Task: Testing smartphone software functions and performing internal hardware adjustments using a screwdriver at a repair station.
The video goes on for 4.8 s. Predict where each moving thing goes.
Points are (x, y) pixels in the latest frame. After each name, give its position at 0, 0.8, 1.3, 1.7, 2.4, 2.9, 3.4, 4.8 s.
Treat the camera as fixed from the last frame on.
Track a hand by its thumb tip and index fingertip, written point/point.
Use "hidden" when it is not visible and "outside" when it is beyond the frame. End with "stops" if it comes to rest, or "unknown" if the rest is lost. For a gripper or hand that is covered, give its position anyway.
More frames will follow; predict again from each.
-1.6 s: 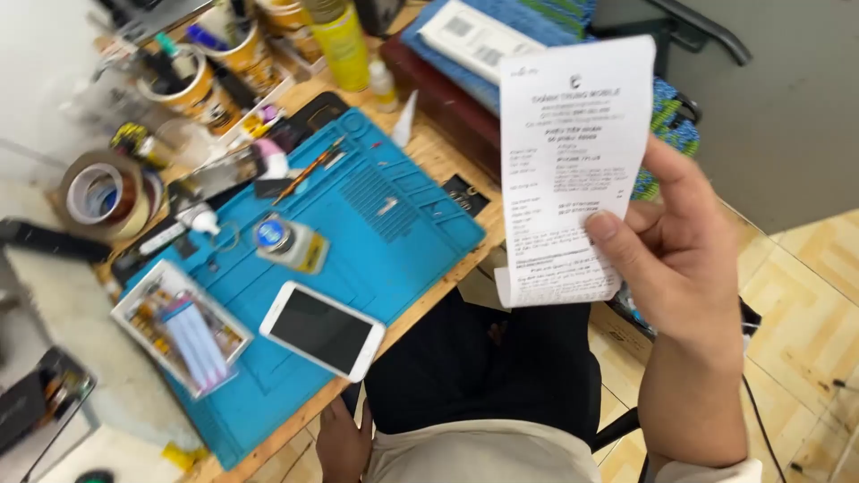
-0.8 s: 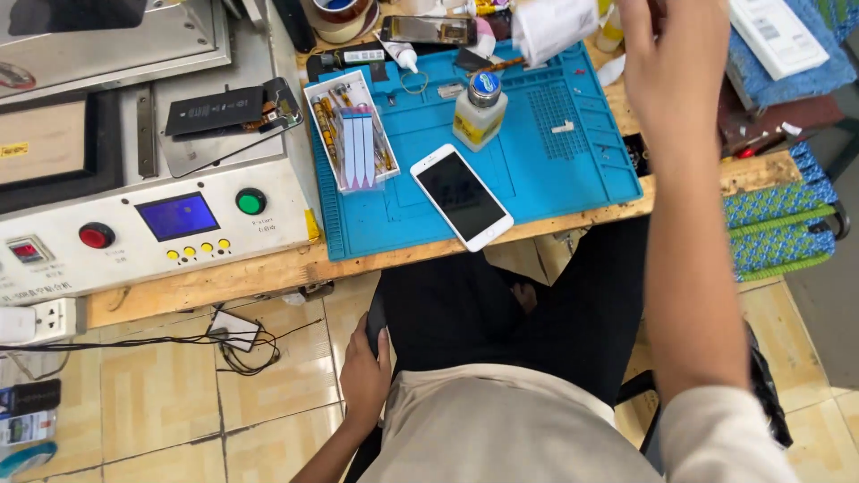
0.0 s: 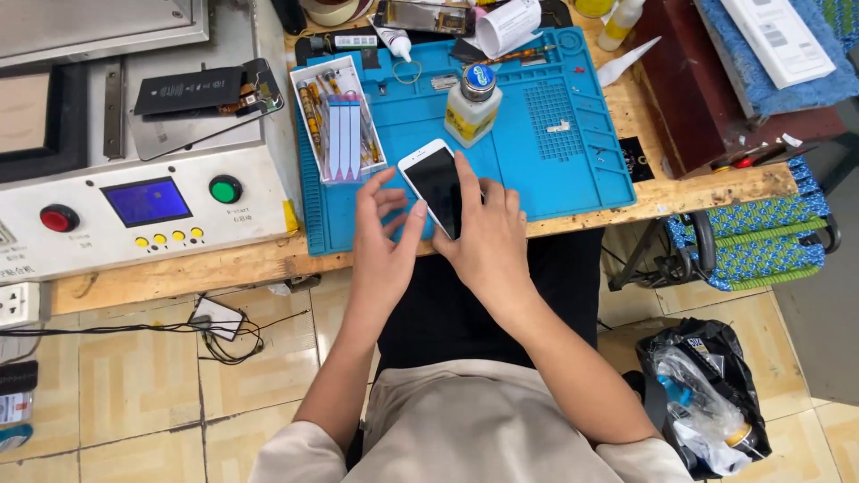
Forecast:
white smartphone: (440, 189) (475, 214) (462, 212) (455, 218) (455, 220) stops
left hand: (421, 206)/(390, 171) (424, 156)/(504, 158) (407, 166)/(467, 138) (411, 168)/(466, 145) (412, 170)/(463, 150) (409, 164)/(472, 146) stops
right hand: (440, 232)/(463, 156) (466, 259)/(514, 205) (450, 248)/(493, 204) (450, 251)/(485, 222) (453, 249)/(490, 224) (448, 257)/(495, 218) (502, 330)/(493, 269) (479, 274)/(502, 239)

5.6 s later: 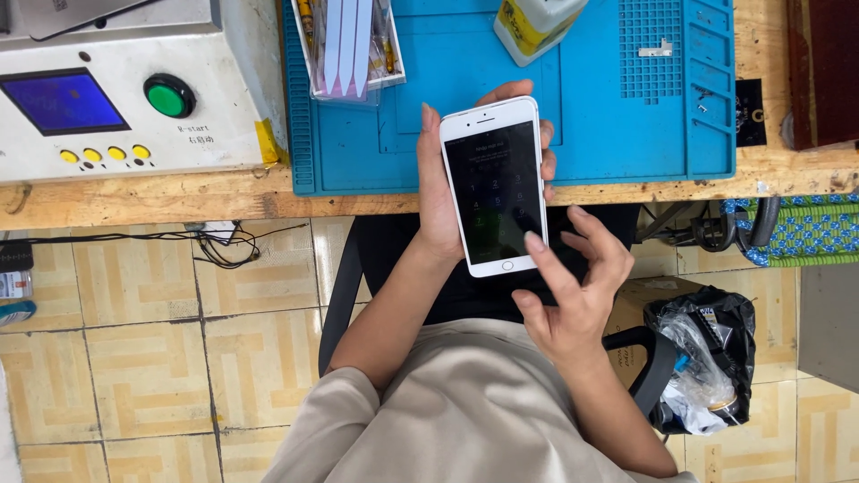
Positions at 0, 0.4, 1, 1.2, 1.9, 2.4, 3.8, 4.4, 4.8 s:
white smartphone: (495, 186) (495, 186) (493, 185) (493, 185) (492, 185) (497, 184) (507, 194) (509, 205) (513, 215)
left hand: (428, 105)/(532, 90) (430, 103)/(531, 91) (428, 105)/(529, 88) (426, 103)/(529, 85) (426, 101)/(526, 85) (424, 110)/(507, 73) (443, 142)/(508, 65) (445, 148)/(508, 98) (448, 172)/(512, 114)
right hand: (522, 293)/(531, 238) (505, 305)/(513, 225) (511, 323)/(505, 230) (534, 308)/(526, 204) (495, 284)/(496, 180) (478, 282)/(559, 220) (482, 262)/(558, 230) (486, 289)/(572, 240) (492, 297)/(573, 256)

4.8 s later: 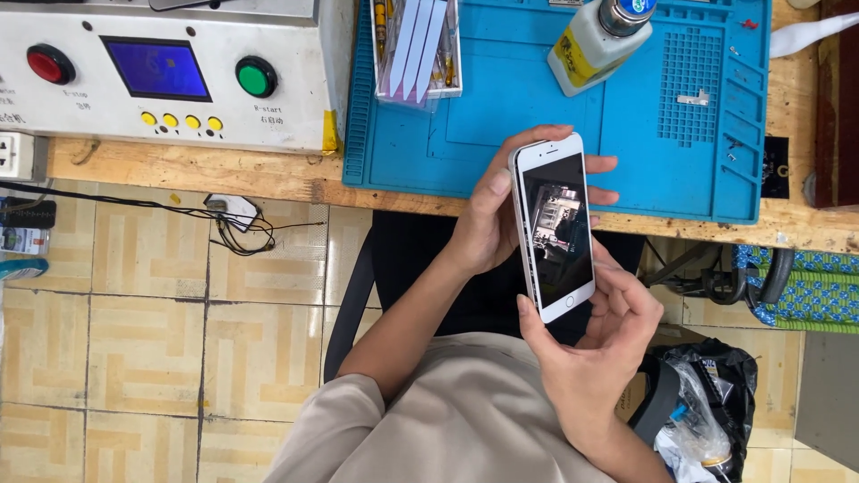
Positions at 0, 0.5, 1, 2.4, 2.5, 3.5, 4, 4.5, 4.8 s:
white smartphone: (554, 227) (554, 230) (559, 224) (576, 212) (576, 212) (568, 208) (552, 188) (535, 197) (529, 192)
left hand: (504, 178)/(566, 136) (504, 181)/(568, 135) (506, 170)/(548, 125) (520, 184)/(519, 172) (519, 184)/(518, 173) (513, 179)/(515, 168) (502, 149)/(528, 102) (498, 154)/(533, 100) (489, 152)/(527, 100)
right hand: (522, 302)/(605, 272) (523, 307)/(608, 280) (525, 297)/(612, 283) (526, 271)/(595, 298) (525, 270)/(595, 296) (519, 263)/(575, 286) (513, 256)/(586, 257) (562, 238)/(586, 135) (576, 326)/(569, 234)

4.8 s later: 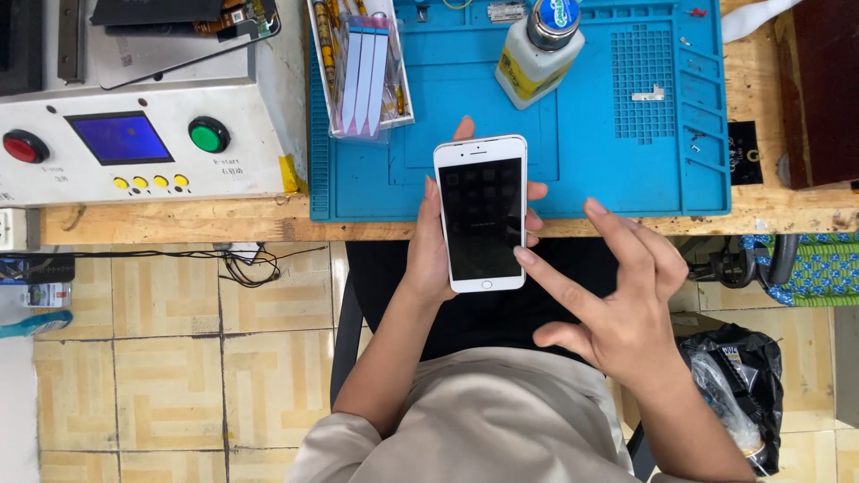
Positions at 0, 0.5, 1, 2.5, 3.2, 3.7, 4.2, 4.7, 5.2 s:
left hand: (431, 183)/(472, 124) (433, 178)/(478, 121) (437, 179)/(480, 125) (436, 178)/(476, 126) (440, 181)/(479, 130) (436, 178)/(478, 127) (433, 176)/(473, 125) (436, 176)/(474, 124) (415, 195)/(426, 144)
right hand: (535, 347)/(522, 254) (543, 334)/(528, 247) (534, 341)/(515, 263) (516, 340)/(502, 259) (553, 292)/(548, 202) (513, 317)/(494, 234) (527, 336)/(504, 245) (530, 336)/(513, 251) (480, 285)/(542, 228)

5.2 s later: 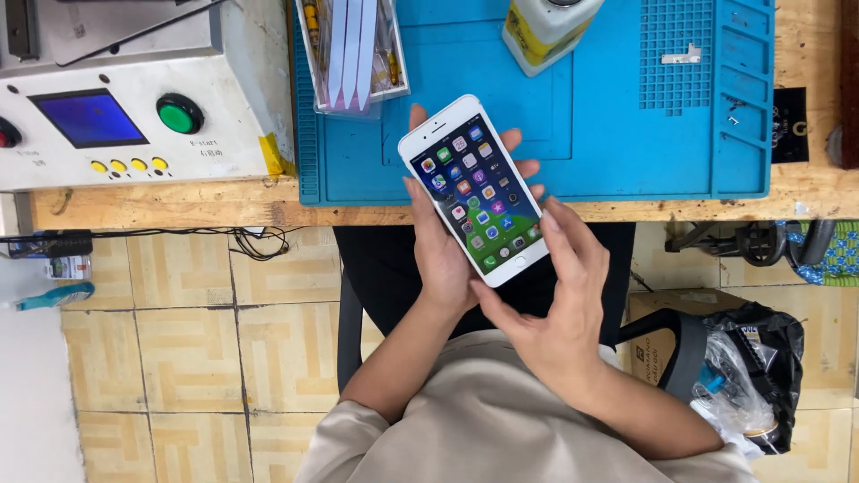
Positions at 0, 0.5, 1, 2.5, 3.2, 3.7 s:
white smartphone: (475, 190) (530, 125) (529, 128) (537, 118) (538, 115) (528, 119)
clear packet of adhesive strips: (349, 52) (349, 52) (349, 52) (349, 52) (349, 52) (330, 45)
left hand: (408, 182)/(422, 122) (481, 183)/(411, 63) (479, 160)/(467, 58) (483, 155)/(417, 24) (427, 141)/(392, 66) (353, 124)/(291, 76)
right hand: (481, 278)/(550, 221) (590, 188)/(595, 73) (613, 165)/(599, 49) (632, 46)/outside (630, 73)/outside outside

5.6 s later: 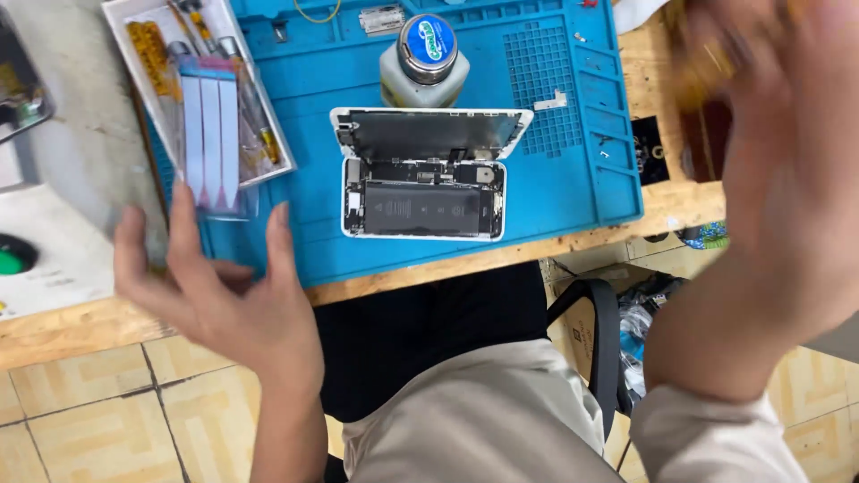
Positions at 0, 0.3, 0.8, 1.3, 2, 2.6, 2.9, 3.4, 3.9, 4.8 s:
orange precision screwdriver: (707, 67) (650, 221) (603, 266) (572, 302) (574, 289) (602, 258) (572, 268) (562, 299) (633, 235) (579, 201)
left hand: (275, 204)/(202, 196) (483, 230)/(481, 218) (487, 219)/(472, 195) (485, 211)/(467, 181) (465, 202)/(468, 183) (469, 208)/(465, 185) (467, 208)/(464, 185) (473, 210)/(465, 182) (470, 216)/(462, 188) (449, 233)/(403, 198)
right hand: (821, 81)/(755, 79) (588, 202)/(604, 189) (537, 238)/(517, 225) (523, 249)/(507, 227) (506, 241)/(502, 222) (531, 227)/(514, 229) (514, 239)/(526, 205) (510, 241)/(497, 224) (537, 201)/(537, 191) (525, 181)/(555, 137)

